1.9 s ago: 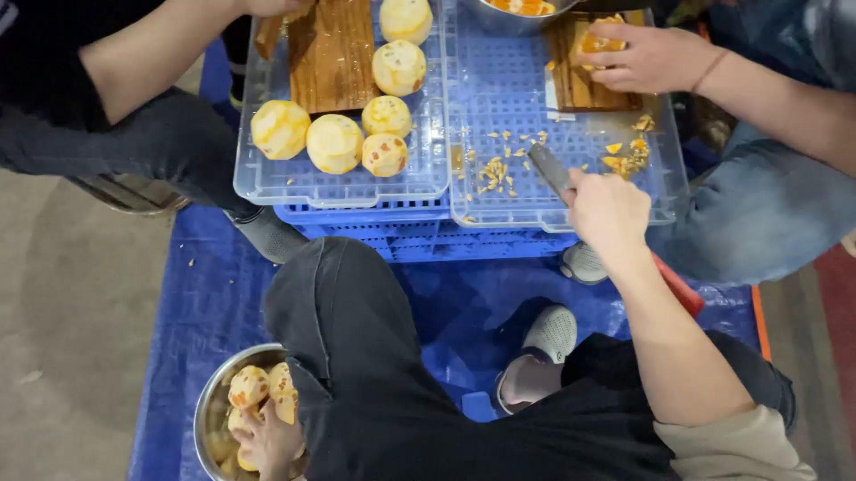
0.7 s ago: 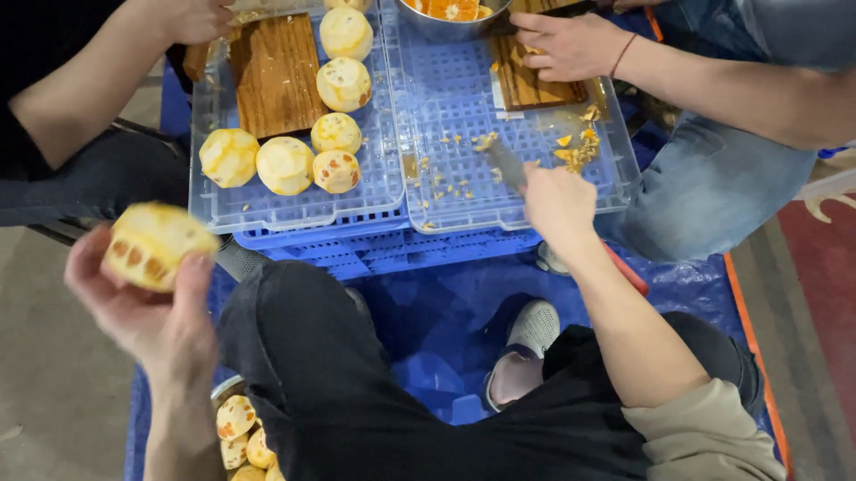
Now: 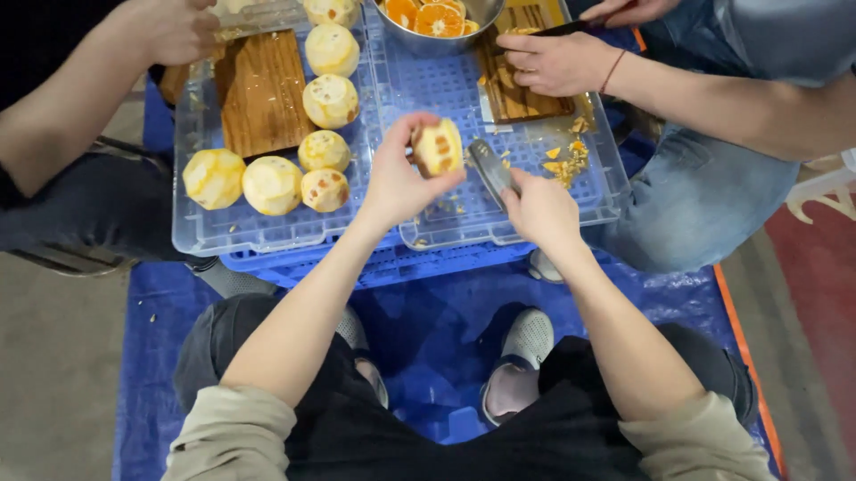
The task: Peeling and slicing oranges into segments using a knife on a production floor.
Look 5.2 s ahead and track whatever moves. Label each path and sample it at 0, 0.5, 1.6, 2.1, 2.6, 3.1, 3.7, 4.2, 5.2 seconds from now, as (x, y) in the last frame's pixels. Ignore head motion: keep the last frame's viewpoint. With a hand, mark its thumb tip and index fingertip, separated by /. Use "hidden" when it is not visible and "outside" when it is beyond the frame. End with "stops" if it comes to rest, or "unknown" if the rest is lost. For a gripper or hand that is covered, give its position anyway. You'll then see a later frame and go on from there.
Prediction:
red-handled knife: (506, 192) (553, 130) (500, 217) (475, 208) (459, 192) (457, 197) (476, 245) (467, 216) (458, 212)
peeled orange: (436, 148) (439, 159) (438, 164) stops
left hand: (463, 177)/(434, 120) (458, 189)/(442, 132) (445, 176)/(438, 141) (444, 173)/(433, 142) (443, 177)/(433, 145) (443, 177)/(434, 146) (439, 166)/(432, 143) stops
right hand: (506, 193)/(509, 177) (549, 138)/(561, 109) (496, 251)/(503, 209) (481, 255)/(480, 207) (469, 225)/(464, 183) (469, 245)/(464, 202) (482, 281)/(478, 239) (472, 259)/(472, 211) (463, 251)/(461, 206)

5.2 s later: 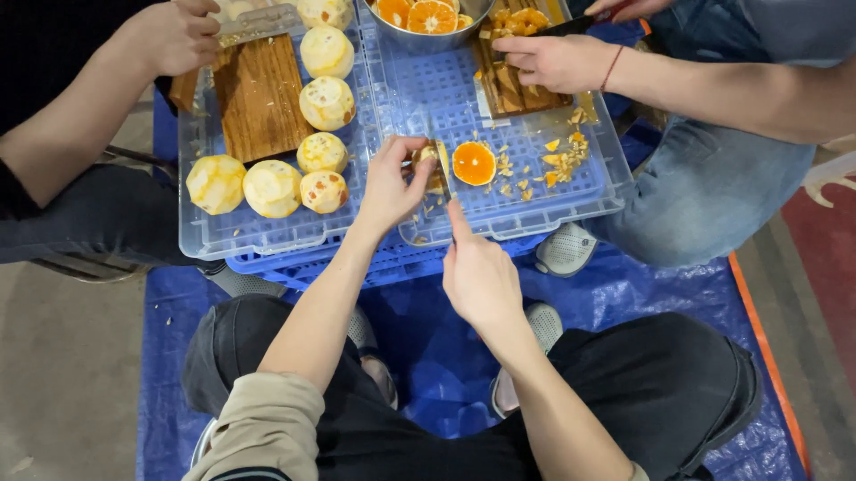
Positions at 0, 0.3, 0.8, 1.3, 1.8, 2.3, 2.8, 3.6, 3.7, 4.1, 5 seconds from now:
red-handled knife: (451, 207) (442, 171) (442, 178) (446, 202) (446, 207) (441, 196) (452, 233) (457, 221) stops
right hand: (456, 246)/(453, 200) (448, 214)/(447, 173) (449, 219)/(450, 180) (454, 238)/(451, 206) (450, 244)/(450, 210) (446, 226)/(445, 198) (461, 274)/(458, 242) (456, 251)/(461, 212) stops

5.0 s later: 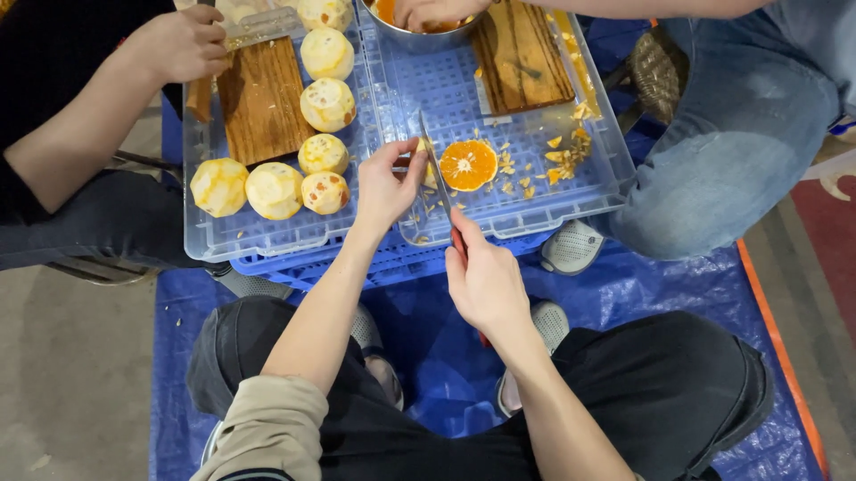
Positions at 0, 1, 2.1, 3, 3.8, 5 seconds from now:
red-handled knife: (451, 218) (440, 206) (453, 213) (443, 200) (460, 210) (463, 209)
left hand: (421, 154)/(416, 141) (422, 156)/(419, 144) (427, 156)/(422, 136) (427, 166)/(418, 144) (430, 159)/(421, 139) (425, 168)/(436, 147)
right hand: (453, 252)/(453, 212) (441, 242)/(442, 207) (452, 227)/(454, 195) (443, 216)/(446, 184) (453, 219)/(455, 194) (464, 214)/(469, 191)

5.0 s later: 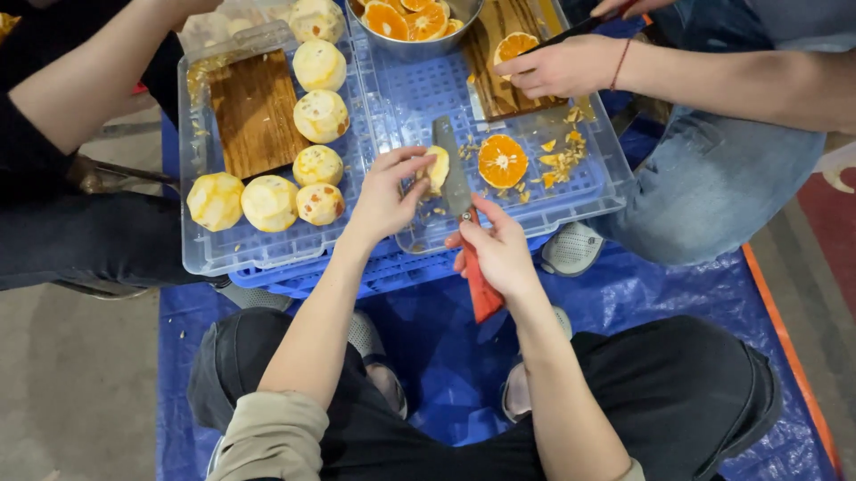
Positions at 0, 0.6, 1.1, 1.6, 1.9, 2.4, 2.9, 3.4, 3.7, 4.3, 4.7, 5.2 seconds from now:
red-handled knife: (464, 218) (471, 223) (464, 219) (451, 209) (451, 217) (472, 234) (468, 223) (466, 226) (463, 221) (452, 216) (446, 209) (437, 209)
peeled orange: (435, 170) (440, 176) (443, 177) (439, 167) (435, 168) (437, 169) (441, 174) (440, 177) (442, 176) (431, 170) (422, 170) (417, 168)
left hand: (425, 178)/(435, 157) (435, 183)/(437, 166) (436, 186)/(440, 172) (444, 180)/(429, 150) (436, 172)/(427, 144) (430, 167)/(432, 145) (421, 190)/(434, 170) (420, 191)/(433, 174) (423, 194)/(435, 174) (430, 171)/(427, 155) (416, 172)/(409, 153) (417, 170)/(407, 149)
right hand: (465, 223)/(470, 199) (472, 226)/(473, 204) (468, 220)/(467, 200) (447, 230)/(451, 199) (451, 236)/(452, 200) (471, 239)/(470, 209) (474, 224)/(474, 204) (471, 226)/(470, 207) (466, 221)/(468, 203) (452, 236)/(455, 204) (456, 246)/(451, 207) (448, 255)/(444, 211)

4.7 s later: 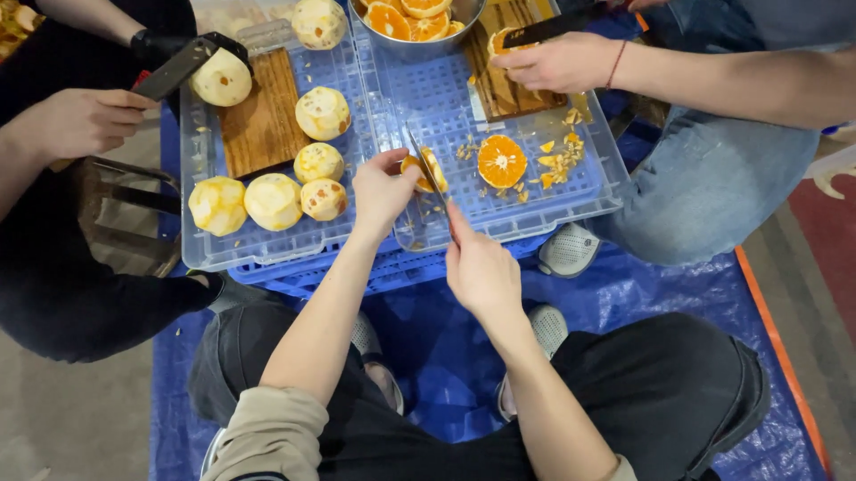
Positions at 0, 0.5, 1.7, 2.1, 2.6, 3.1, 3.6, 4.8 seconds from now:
red-handled knife: (445, 210) (437, 209) (472, 230) (486, 240) (513, 239) (497, 228) (506, 216) (584, 183)
peeled orange: (421, 171) (417, 169) (403, 170) (417, 169) (426, 171) (430, 163) (409, 153) (423, 157)
left hand: (416, 172)/(408, 154) (417, 170)/(407, 150) (399, 174)/(399, 151) (408, 170)/(428, 152) (418, 169)/(444, 160) (424, 159)/(441, 143) (394, 149)/(412, 132) (506, 178)/(497, 155)
right hand: (455, 246)/(450, 208) (447, 255)/(444, 211) (473, 239)/(474, 210) (495, 249)/(488, 219) (527, 246)/(515, 220) (506, 230)/(497, 208) (512, 220)/(513, 198) (586, 202)/(588, 178)

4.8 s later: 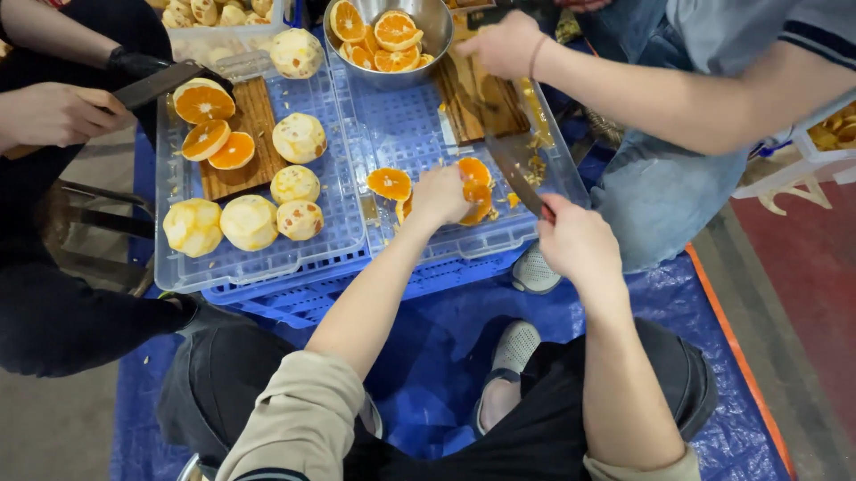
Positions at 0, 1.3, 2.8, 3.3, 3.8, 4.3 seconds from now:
red-handled knife: (538, 206) (464, 198) (460, 203) (464, 206) (456, 201) (455, 201)
round orange slice: (469, 176) (373, 159) stops
left hand: (469, 203)/(460, 181) (390, 162)/(378, 151) (393, 162)/(377, 149) (394, 163)/(379, 151) (397, 164)/(382, 153) (392, 162)/(377, 139)
right hand: (540, 223)/(541, 202) (453, 189)/(452, 190) (465, 206)/(457, 182) (464, 207)/(462, 184) (455, 204)/(451, 174) (458, 207)/(451, 178)

